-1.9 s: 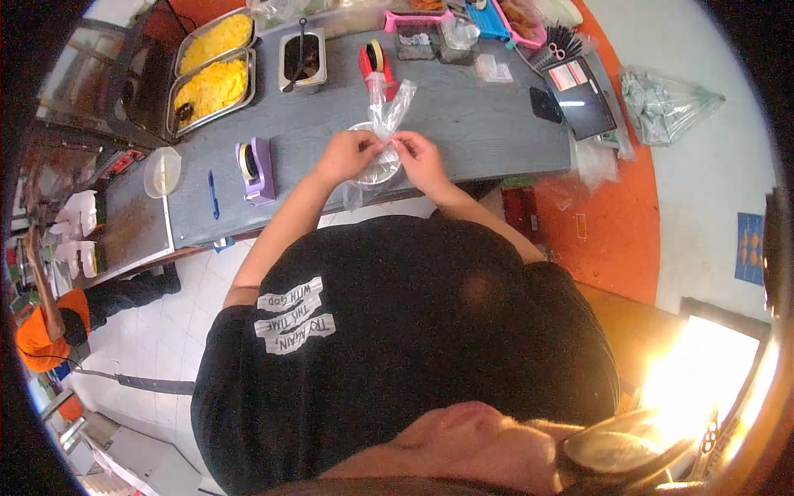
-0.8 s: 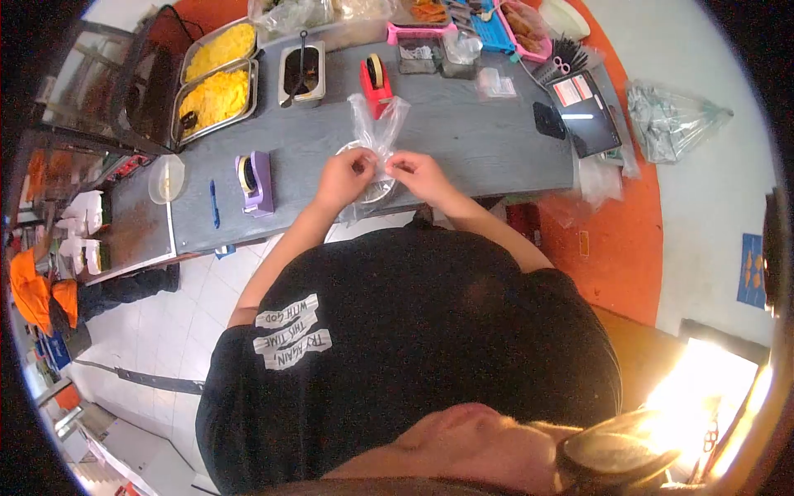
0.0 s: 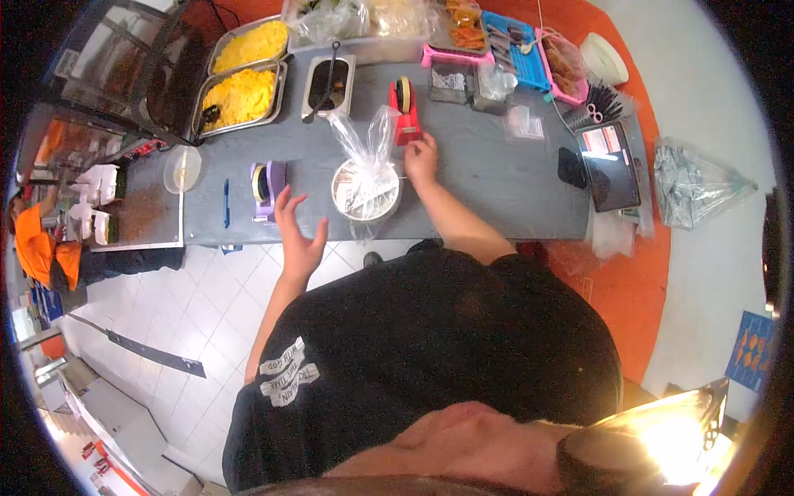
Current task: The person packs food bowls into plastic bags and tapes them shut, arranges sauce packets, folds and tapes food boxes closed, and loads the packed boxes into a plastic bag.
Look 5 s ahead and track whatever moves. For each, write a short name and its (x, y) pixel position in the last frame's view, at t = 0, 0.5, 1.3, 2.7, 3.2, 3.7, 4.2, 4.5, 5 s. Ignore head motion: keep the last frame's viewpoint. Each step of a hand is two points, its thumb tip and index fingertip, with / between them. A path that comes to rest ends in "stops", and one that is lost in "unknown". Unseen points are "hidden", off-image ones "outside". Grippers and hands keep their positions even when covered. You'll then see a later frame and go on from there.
white paper receipt: hidden hidden hidden outside outside (553, 239) (369, 224) (363, 241) (370, 188)
left hand: (323, 220)/(305, 198) (268, 268)/(245, 252) (404, 229)/(407, 200) (600, 361)/(619, 364) (605, 410)/(606, 404) (569, 247)/(578, 246) (346, 256)/(377, 230) (340, 262)/(350, 241) (335, 199)/(336, 201)
right hand: (412, 144)/(411, 144) (407, 120)/(413, 124) (566, 288)/(574, 289) outside outside (579, 309)/(602, 310) (409, 254)/(421, 231) (397, 241)/(405, 229) (410, 191)/(419, 184)

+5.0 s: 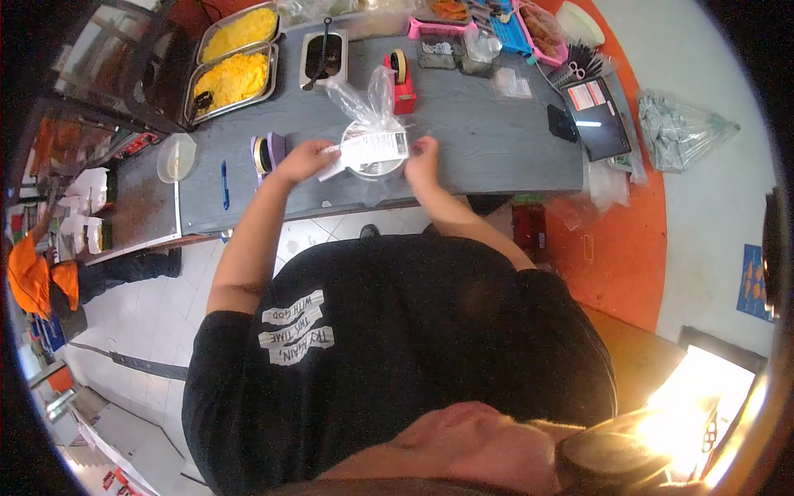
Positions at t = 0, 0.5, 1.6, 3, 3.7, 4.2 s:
round food bowl in clear plastic bag: (373, 146) (426, 138) (423, 136) (655, 454) hidden hidden
white paper receipt: (370, 149) (433, 150) (432, 134) (660, 456) hidden hidden
left hand: (340, 154)/(339, 158) (435, 172)/(434, 185) (298, 211)/(303, 206) (552, 274)/(548, 275) (450, 172)/(449, 168) (393, 162)/(388, 166)
right hand: (410, 147)/(418, 140) (451, 192)/(443, 194) (421, 181)/(420, 187) (689, 444)/(685, 438) (707, 315)/(701, 309) (565, 82)/(565, 85)

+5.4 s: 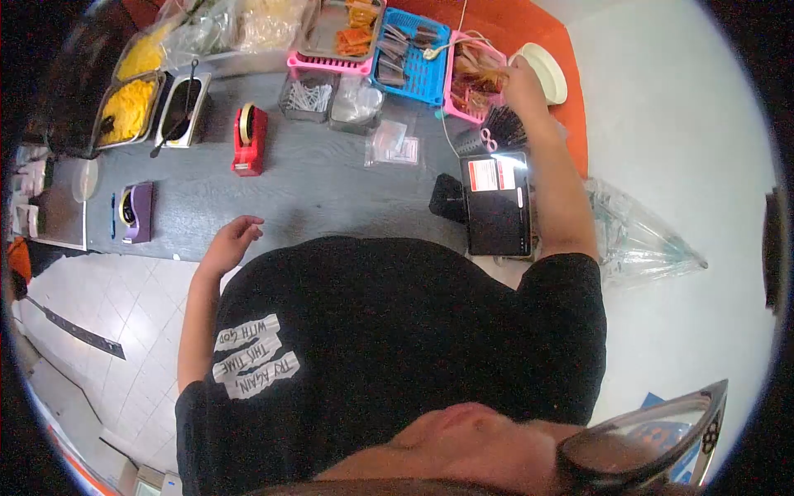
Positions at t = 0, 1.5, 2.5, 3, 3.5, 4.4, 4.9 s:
large bunch of sauce packets: (496, 82) (302, 193) (304, 185) (293, 195) (248, 221) (126, 300) (86, 271)
small bunch of sauce packets: hidden (469, 97) (356, 222) (342, 188) (250, 199) (106, 230) (36, 181)
left hand: (254, 228)/(260, 223) (256, 242)/(221, 217) (312, 192)/(310, 169) (292, 194)/(284, 196) (235, 224)/(237, 224) (99, 310)/(109, 310) (62, 281)/(68, 282)
right hand: (507, 75)/(501, 68) (440, 108)/(448, 98) (365, 217)/(363, 213) (347, 203)/(344, 201) (251, 216)/(256, 210) (102, 224)/(108, 219) (36, 180)/(40, 177)

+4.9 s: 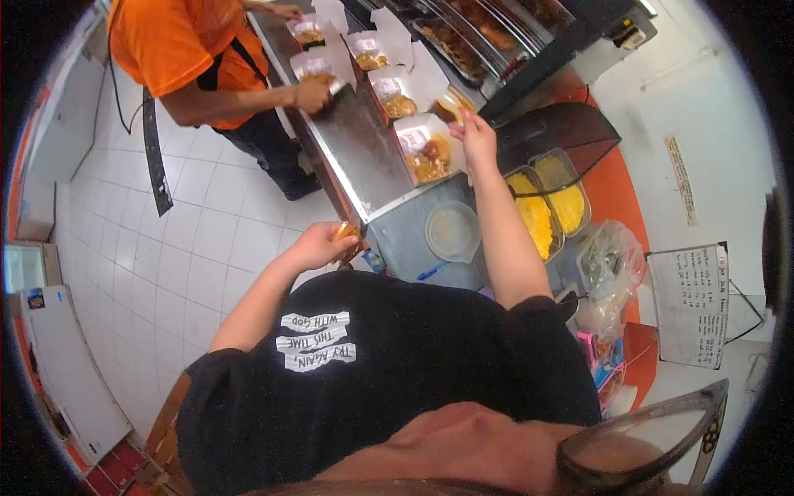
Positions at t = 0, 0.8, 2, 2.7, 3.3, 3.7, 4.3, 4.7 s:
large bunch of sauce packets: (349, 241) (335, 110) hidden hidden hidden hidden hidden hidden
purple tape dispenser: (478, 312) (478, 312) (478, 312) (491, 313) (500, 287) stops
left hand: (356, 239)/(353, 244) (335, 89)/(335, 97) (415, 17)/(406, 22) (493, 346)/(507, 340) (461, 316)/(465, 304) (454, 334)/(438, 303) (475, 345)/(477, 323) (424, 346)/(420, 330)
right hand: (463, 113)/(457, 112) (410, 112)/(413, 98) (514, 330)/(513, 325) (514, 395)/(512, 393) (544, 402)/(551, 403) (539, 411)/(542, 410) (492, 372)/(487, 370) (460, 214)/(449, 214)

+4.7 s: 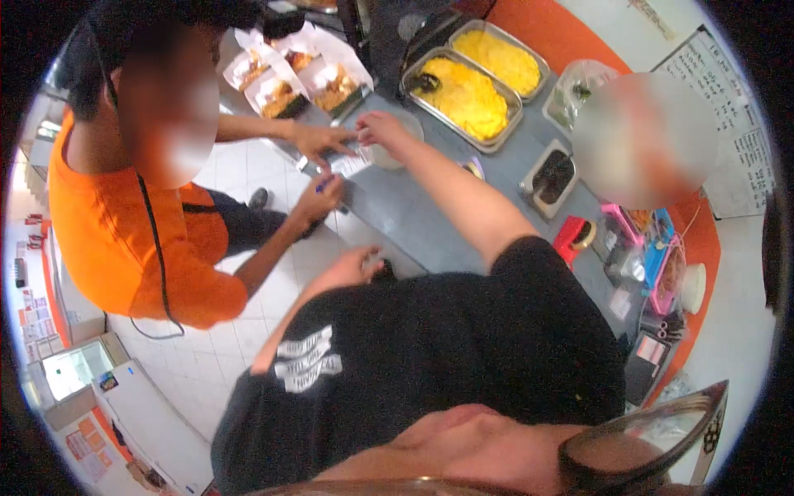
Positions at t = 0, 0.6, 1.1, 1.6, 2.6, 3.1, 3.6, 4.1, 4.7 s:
red cardboard food box: (335, 88) (346, 102) (423, 219) (525, 308) (500, 280) (507, 279) (508, 288) (519, 289) (516, 280)
left hand: (381, 265)/(377, 250) (360, 267)/(362, 258) (362, 208)/(378, 212) (524, 249)/(535, 230) (483, 262)/(468, 260) (490, 258)/(471, 257) (489, 263)/(485, 241) (490, 298)/(516, 281) (492, 300)/(506, 270)
right hand: (360, 118)/(355, 124) (361, 108)/(361, 114) (458, 254)/(448, 252) (555, 301)/(549, 303) (525, 284)/(525, 283) (534, 281)/(525, 279) (532, 295)/(543, 285) (514, 310)/(515, 289) (565, 262)/(555, 259)

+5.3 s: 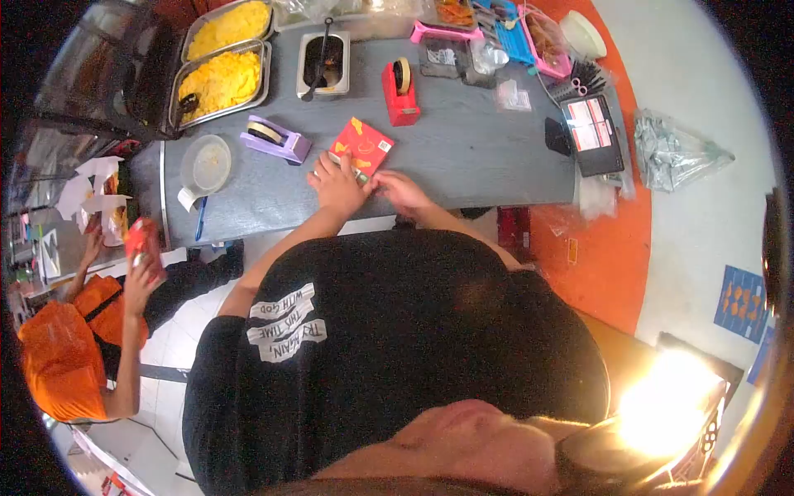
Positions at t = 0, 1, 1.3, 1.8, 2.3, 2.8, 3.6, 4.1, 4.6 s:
red cardboard food box: (357, 151) (395, 156) (397, 157) (398, 156) (398, 156) (447, 154) (493, 125) stops
red cardboard food box: (143, 242) (143, 242) (143, 242) (143, 242) (143, 242) (143, 242) (168, 189) (166, 189) (313, 160)
left hand: (371, 182)/(346, 152) (394, 189)/(398, 157) (393, 187)/(404, 157) (392, 187)/(400, 155) (392, 188)/(395, 160) (444, 180)/(453, 160) (188, 209)/(160, 188) (176, 196)/(144, 185) (316, 198)/(305, 140)
right hand: (379, 177)/(373, 181) (484, 143)/(490, 132) (545, 129)/(569, 121) (548, 123)/(579, 119) (543, 125)/(564, 116) (459, 178)/(444, 142) (427, 100)/(425, 103) (411, 124)/(407, 122) (408, 180)/(402, 185)

